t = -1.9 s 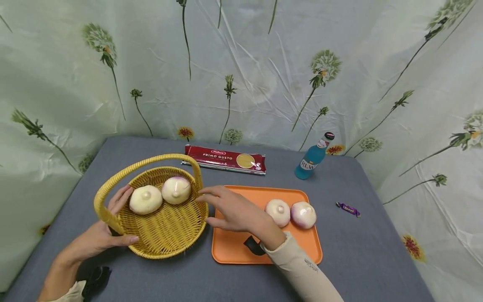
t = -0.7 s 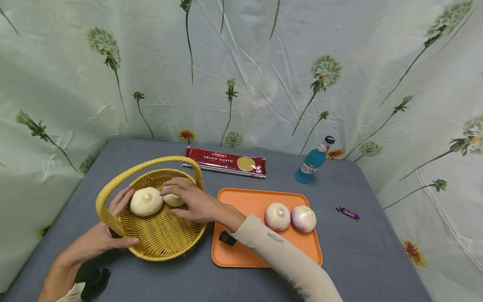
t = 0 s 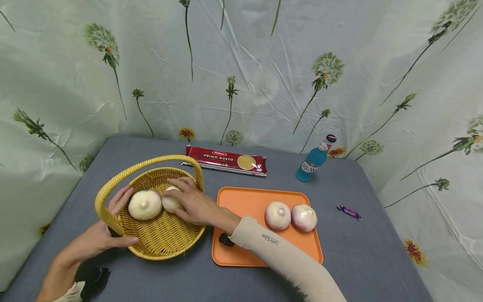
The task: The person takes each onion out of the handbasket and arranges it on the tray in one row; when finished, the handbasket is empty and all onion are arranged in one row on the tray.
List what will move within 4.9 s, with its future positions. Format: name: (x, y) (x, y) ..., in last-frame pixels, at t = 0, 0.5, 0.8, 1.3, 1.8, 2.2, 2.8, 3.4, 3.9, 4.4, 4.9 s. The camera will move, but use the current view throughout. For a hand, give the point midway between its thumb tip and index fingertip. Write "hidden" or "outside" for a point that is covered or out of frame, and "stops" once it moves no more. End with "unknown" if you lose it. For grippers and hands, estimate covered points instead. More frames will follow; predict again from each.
white onion with purple tinge: (174, 199) (173, 205) (173, 207) (173, 210) (175, 214) (180, 219) (193, 215) (213, 211) (229, 208) (240, 215) (246, 214)
right hand: (162, 203) (161, 208) (162, 210) (161, 212) (161, 217) (166, 223) (178, 223) (198, 217) (215, 212) (227, 218) (233, 216)

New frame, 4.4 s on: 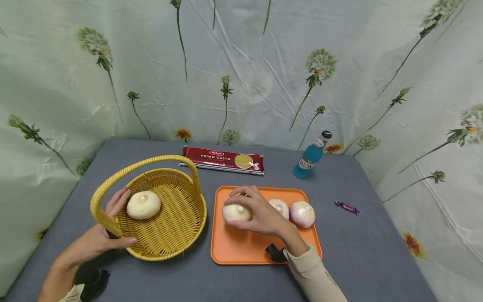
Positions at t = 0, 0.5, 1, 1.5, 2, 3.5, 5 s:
white onion with purple tinge: (237, 213) (243, 212) (247, 209) (250, 209) (249, 211) (250, 216) (250, 218)
right hand: (224, 216) (231, 215) (236, 211) (239, 210) (238, 212) (240, 218) (240, 220)

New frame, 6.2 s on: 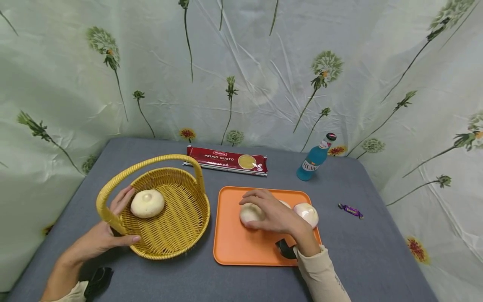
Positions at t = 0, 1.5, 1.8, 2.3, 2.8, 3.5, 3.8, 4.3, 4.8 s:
right hand: (239, 216) (197, 218) (186, 221) (170, 218) (155, 212) (143, 208) (142, 209) (143, 212) (145, 215)

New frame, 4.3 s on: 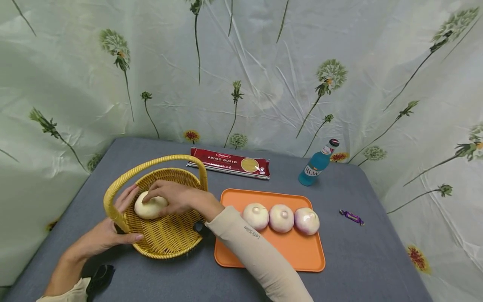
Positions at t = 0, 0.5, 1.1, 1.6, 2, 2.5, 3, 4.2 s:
cream white onion: (151, 205) (155, 211) (157, 215) (161, 213) (166, 214) (175, 214) (182, 214) (214, 201)
right hand: (147, 210) (149, 214) (149, 218) (155, 215) (159, 217) (168, 216) (177, 217) (213, 204)

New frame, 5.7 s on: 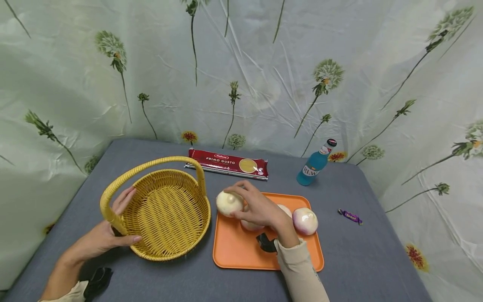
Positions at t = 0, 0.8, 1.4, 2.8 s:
cream white onion: (230, 203) (231, 209) (231, 208) (229, 213)

